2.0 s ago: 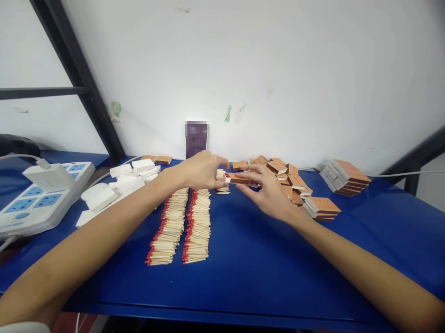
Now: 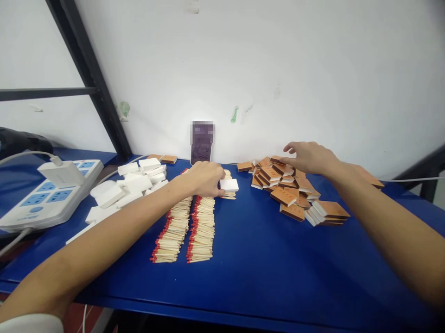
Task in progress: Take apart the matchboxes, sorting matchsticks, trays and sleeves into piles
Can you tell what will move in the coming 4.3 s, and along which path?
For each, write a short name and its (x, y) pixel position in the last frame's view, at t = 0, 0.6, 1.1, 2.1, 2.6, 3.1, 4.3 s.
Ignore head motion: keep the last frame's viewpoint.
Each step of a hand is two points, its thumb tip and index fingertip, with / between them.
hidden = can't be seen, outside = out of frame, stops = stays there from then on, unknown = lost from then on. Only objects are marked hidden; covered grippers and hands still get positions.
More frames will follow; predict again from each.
white matchbox tray: (229, 185) (149, 171) (147, 169) hidden hidden hidden hidden
orange matchbox sleeve: (333, 209) (331, 209) (309, 197) (242, 185) (237, 191) (250, 195) (289, 184)
white matchbox tray: hidden (318, 209) (294, 197) (231, 185) (226, 189) (231, 194) (229, 192)
left hand: (225, 191)/(218, 184) (149, 177)/(143, 167) unknown
right hand: (280, 157)/(287, 152) (329, 219)/(316, 198) (306, 204)/(296, 186) (239, 183)/(236, 181) (238, 199)/(233, 188) (255, 199)/(246, 192) (324, 215)/(316, 198)

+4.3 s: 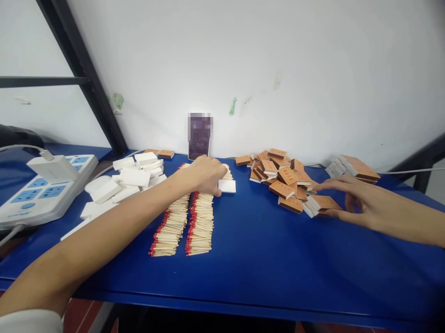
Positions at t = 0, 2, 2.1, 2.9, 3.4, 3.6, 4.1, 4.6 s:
white matchbox tray: (227, 186) (145, 160) stops
orange matchbox sleeve: (325, 203) (242, 212) (243, 213) (251, 221) (250, 219) (250, 217) (244, 200) (239, 200)
white matchbox tray: (311, 203) hidden hidden (244, 217) (243, 215) (241, 215) (230, 202) (226, 197)
white matchbox tray: hidden (117, 228) (117, 228) (123, 255) (128, 243) stops
right hand: (320, 207)/(313, 190) (244, 217)/(228, 204) (245, 218)/(229, 205) (250, 226)/(239, 209) (251, 225)/(240, 207) (253, 220)/(243, 203) (248, 205)/(240, 193) (239, 193)/(238, 201)

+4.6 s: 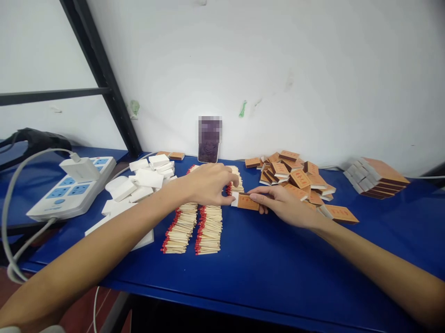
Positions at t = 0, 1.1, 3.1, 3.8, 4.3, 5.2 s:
orange matchbox sleeve: (248, 202) (297, 162) hidden hidden hidden hidden
orange matchbox sleeve: (340, 214) (340, 214) (340, 236) (290, 240) (288, 234) (260, 239)
white matchbox tray: hidden hidden (322, 227) (274, 233) (273, 228) (244, 235)
left hand: (233, 197)/(233, 189) (231, 202)/(227, 189) (141, 226)/(153, 209) (135, 225)/(143, 201) (142, 224)/(149, 200) (162, 218)/(170, 197)
right hand: (249, 195)/(247, 203) (296, 171)/(299, 161) (332, 246)/(320, 221) (289, 247)/(278, 228) (287, 243)/(276, 224) (263, 250)/(245, 235)

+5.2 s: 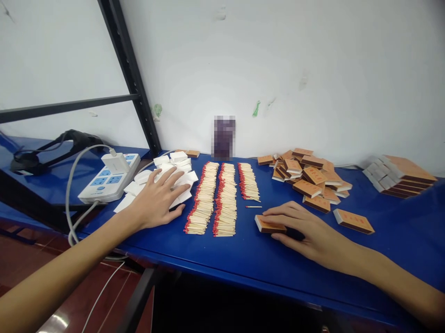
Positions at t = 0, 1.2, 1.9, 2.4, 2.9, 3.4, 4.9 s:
orange matchbox sleeve: (273, 224) (266, 198) (261, 208) (262, 208) (262, 198) (303, 169) (316, 160)
white matchbox tray: (258, 222) (254, 197) (249, 204) (249, 206) (248, 196) (251, 195) (254, 189)
left hand: (184, 205)/(189, 187) (247, 169)/(248, 168) (253, 207)/(250, 197) (252, 213)/(248, 201) (248, 203)/(243, 192) (245, 200)/(239, 189) (250, 193)/(244, 182)
right hand: (276, 235)/(259, 222) (270, 204)/(260, 196) (263, 197)/(254, 198) (266, 207)/(264, 197) (266, 204)/(262, 192) (306, 177)/(307, 165) (345, 165)/(341, 172)

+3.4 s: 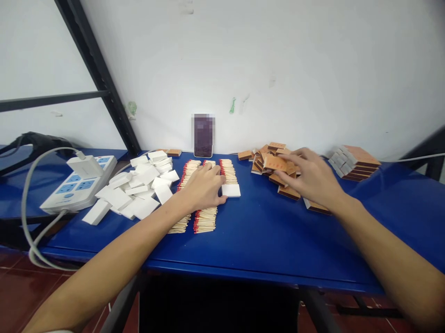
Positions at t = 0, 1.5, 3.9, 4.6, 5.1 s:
orange matchbox sleeve: (275, 163) (286, 153) hidden hidden hidden
orange matchbox sleeve: (318, 207) (318, 207) (318, 207) (305, 217) (273, 213)
white matchbox tray: (304, 203) (304, 203) (304, 203) (289, 215) (258, 214)
left hand: (225, 196)/(220, 186) (228, 189)/(223, 179) (154, 204)/(157, 199) (153, 198)/(157, 198) (173, 202)/(179, 202)
right hand: (278, 170)/(278, 158) (309, 156)/(307, 163) (323, 226)/(319, 210) (301, 222)/(297, 210) (273, 220)/(266, 206)

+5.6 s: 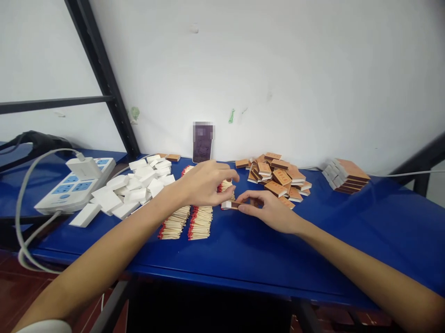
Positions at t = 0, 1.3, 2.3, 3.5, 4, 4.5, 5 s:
orange matchbox sleeve: (241, 204) (291, 175) (316, 206) stops
white matchbox tray: (227, 204) (230, 205) (230, 205) (247, 203) (306, 209) (166, 153) (177, 163)
left hand: (233, 188)/(234, 186) (223, 212)/(218, 201) (224, 212)/(220, 198) (243, 212)/(236, 198) (302, 217)/(292, 202) (169, 156)/(158, 152) (183, 153)/(175, 144)
right hand: (237, 205)/(236, 208) (297, 171)/(293, 175) unknown

